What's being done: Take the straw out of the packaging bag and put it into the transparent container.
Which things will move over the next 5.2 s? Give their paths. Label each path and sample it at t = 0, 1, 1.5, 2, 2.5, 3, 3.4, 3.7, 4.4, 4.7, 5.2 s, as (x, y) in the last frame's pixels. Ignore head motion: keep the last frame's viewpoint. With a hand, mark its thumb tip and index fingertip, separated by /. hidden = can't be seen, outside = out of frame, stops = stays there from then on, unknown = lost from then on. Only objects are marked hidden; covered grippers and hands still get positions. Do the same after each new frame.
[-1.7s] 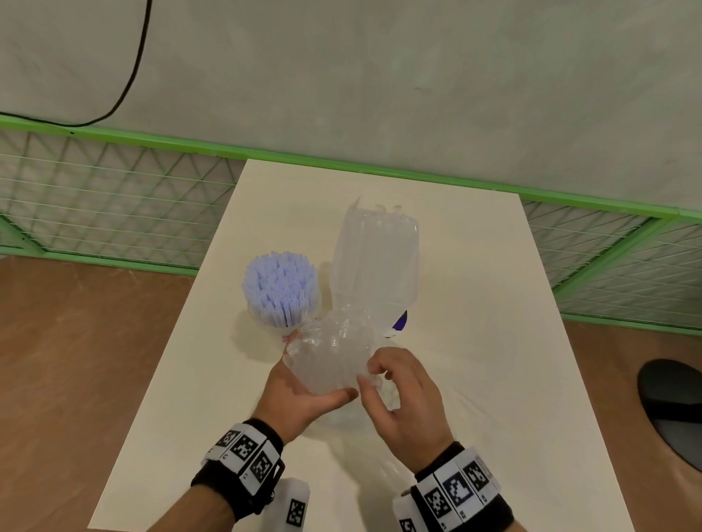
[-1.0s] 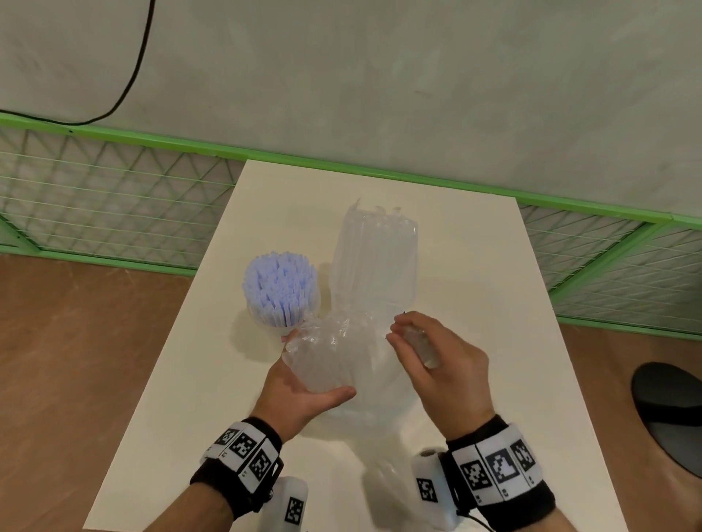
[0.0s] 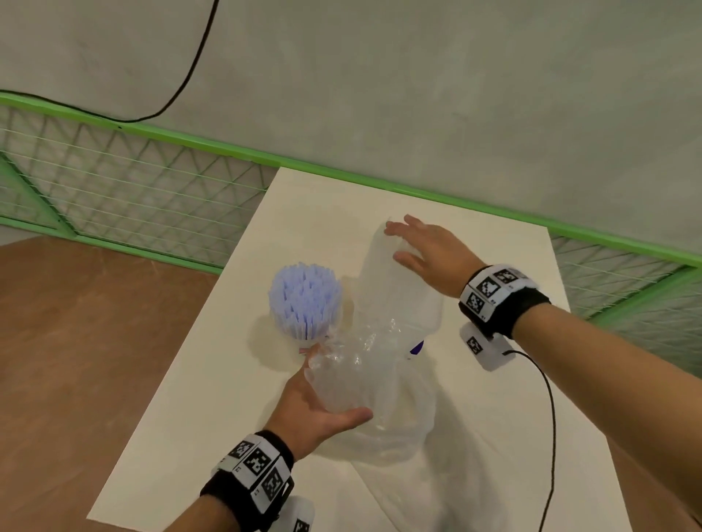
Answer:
large bundle of clear wrapped straws: (353, 373) (356, 374) (356, 375) (351, 380) (353, 383) (340, 382) (338, 381) (340, 380) (342, 377) stops
handful of clear straws: hidden hidden hidden hidden hidden (402, 380) (409, 373) (425, 365) (441, 244) (404, 271) hidden
right hand: (396, 254)/(389, 230) (386, 242)/(372, 235) (385, 245)/(378, 222) (405, 364)/(373, 315) (390, 374)/(379, 346) (382, 375)/(379, 362) (391, 368)/(392, 354) (408, 333)/(422, 315) (455, 164)/(484, 151) (390, 231)/(405, 226) (376, 275)/(371, 238)

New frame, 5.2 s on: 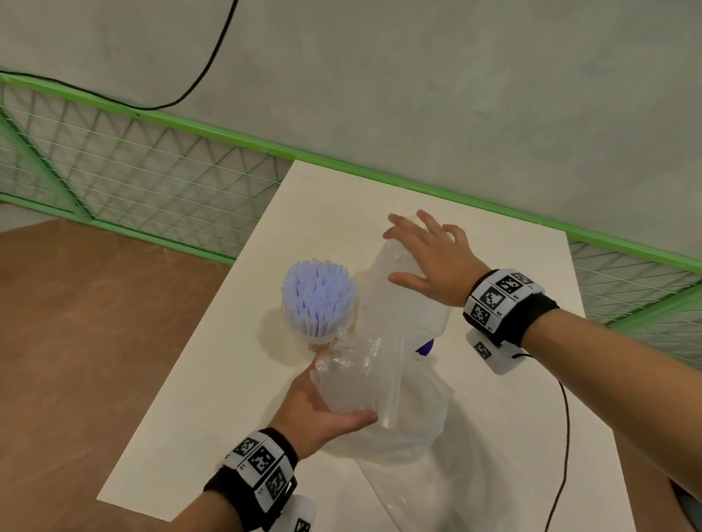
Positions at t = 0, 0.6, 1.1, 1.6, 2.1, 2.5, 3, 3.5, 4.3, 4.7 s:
left hand: (376, 416)/(357, 356) (375, 416)/(355, 352) (373, 417)/(353, 354) (373, 417)/(355, 355) (375, 415)/(353, 354) (373, 417)/(351, 355) (370, 431)/(353, 364) (372, 437)/(357, 365) (371, 428)/(355, 365) (368, 425)/(355, 366)
right hand: (389, 275)/(386, 237) (380, 285)/(383, 225) (387, 265)/(391, 220) (389, 275)/(390, 223) (380, 278)/(383, 232) (389, 264)/(385, 229) (406, 397)/(388, 336) (397, 392)/(364, 326) (390, 375)/(403, 369) (395, 357)/(398, 342)

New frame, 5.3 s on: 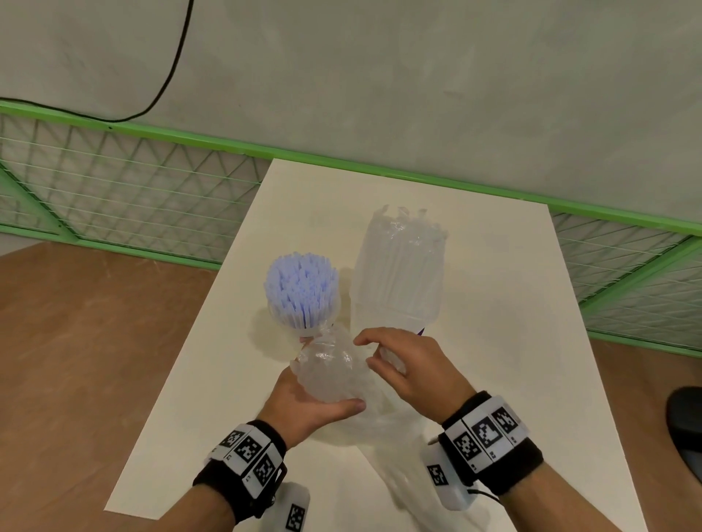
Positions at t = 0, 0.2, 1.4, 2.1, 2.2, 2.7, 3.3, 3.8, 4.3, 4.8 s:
handful of clear straws: (391, 359) (389, 360) (478, 295) hidden hidden hidden hidden hidden hidden hidden
right hand: (368, 359)/(356, 342) (365, 360)/(358, 347) (481, 238)/(503, 224) (398, 262)/(391, 225) (398, 272)/(391, 229) (377, 261)/(366, 215) (373, 241)/(369, 216) (399, 277)/(365, 256) (366, 369)/(339, 332) (360, 369)/(350, 349)

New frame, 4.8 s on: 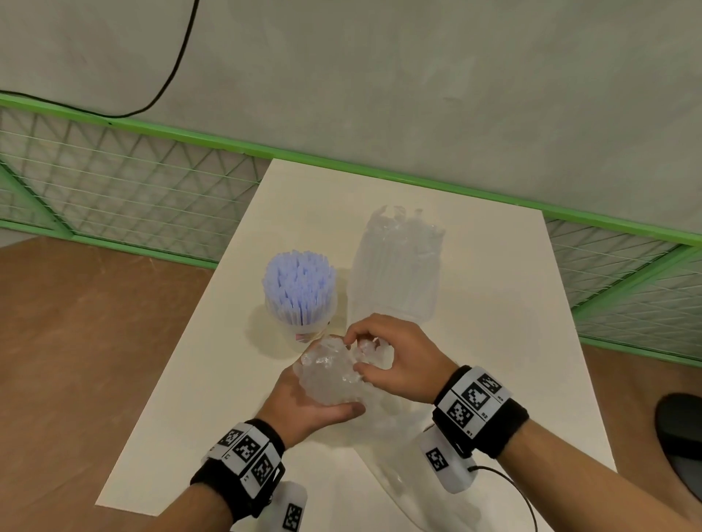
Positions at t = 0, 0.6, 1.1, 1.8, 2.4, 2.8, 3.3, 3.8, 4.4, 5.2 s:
large bundle of clear wrapped straws: (329, 372) (324, 362) (332, 360) (332, 360) (331, 360) (329, 359) (328, 356) (331, 359) stops
handful of clear straws: (375, 354) (404, 356) (393, 386) (394, 391) (391, 371) (412, 352) (510, 236) (399, 260) hidden hidden
left hand: (363, 408)/(347, 355) (357, 394)/(337, 348) (362, 391)/(353, 356) (362, 391)/(351, 350) (362, 391)/(349, 355) (359, 388)/(342, 351) (357, 388)/(342, 358) (358, 388)/(343, 351) (360, 388)/(343, 344) (361, 393)/(345, 344)
right hand: (356, 366)/(347, 346) (386, 350)/(380, 347) (373, 377)/(374, 359) (375, 380)/(384, 377) (379, 367)/(378, 345) (389, 344)/(394, 325) (561, 156)/(604, 124) (395, 232)/(391, 220) (362, 272)/(365, 253) (364, 360)/(332, 296)

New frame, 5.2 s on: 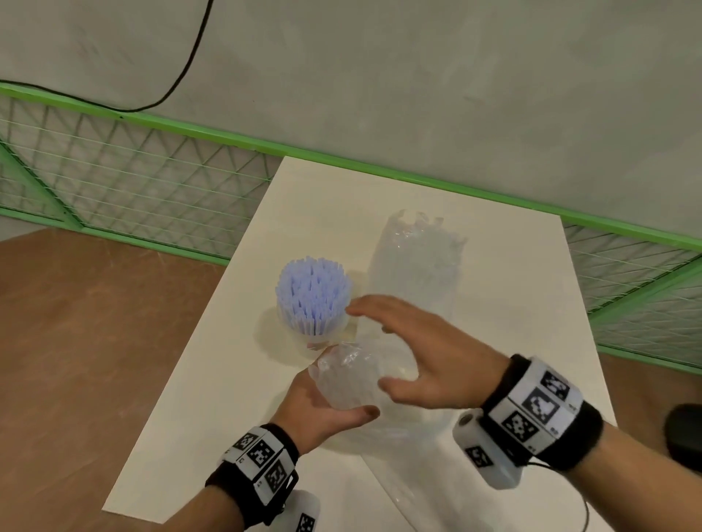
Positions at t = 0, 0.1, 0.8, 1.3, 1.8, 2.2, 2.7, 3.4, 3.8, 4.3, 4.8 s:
handful of clear straws: hidden hidden (394, 393) (408, 384) (526, 282) (450, 269) hidden hidden hidden hidden hidden
right hand: (381, 378)/(349, 310) (374, 396)/(346, 328) (371, 393)/(370, 375) (390, 374)/(389, 366) (558, 216)/(606, 196) (449, 217)/(460, 208) (398, 278)/(380, 244) (408, 295)/(381, 242) (391, 283)/(374, 240) (395, 282)/(378, 249) (358, 413)/(340, 336)

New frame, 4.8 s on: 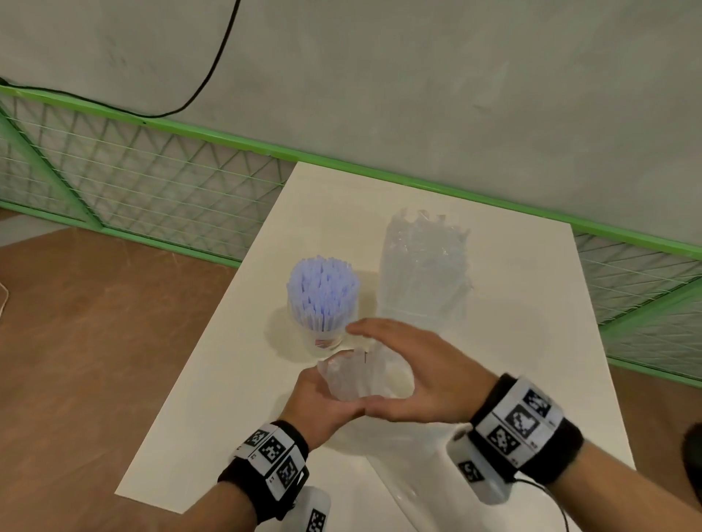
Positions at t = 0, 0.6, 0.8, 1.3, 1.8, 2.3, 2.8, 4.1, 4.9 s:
large bundle of clear wrapped straws: (349, 375) (345, 381) (344, 380) (357, 367) (352, 368) (353, 372) (357, 371) (361, 373) (374, 375)
handful of clear straws: hidden (398, 377) (406, 377) (430, 371) (546, 283) (475, 268) hidden hidden hidden
left hand: (382, 404)/(367, 361) (384, 398)/(378, 372) (376, 390)/(373, 378) (380, 378)/(380, 376) (378, 379)/(371, 375) (377, 383)/(368, 380) (378, 383)/(372, 379) (382, 383)/(374, 379) (392, 403)/(390, 373)
right hand: (363, 404)/(348, 330) (375, 377)/(382, 366) (383, 369)/(383, 354) (404, 365)/(409, 354) (611, 211)/(630, 206) (472, 214)/(483, 206) (430, 270)/(414, 242) (430, 329)/(440, 278) (342, 381)/(350, 365)

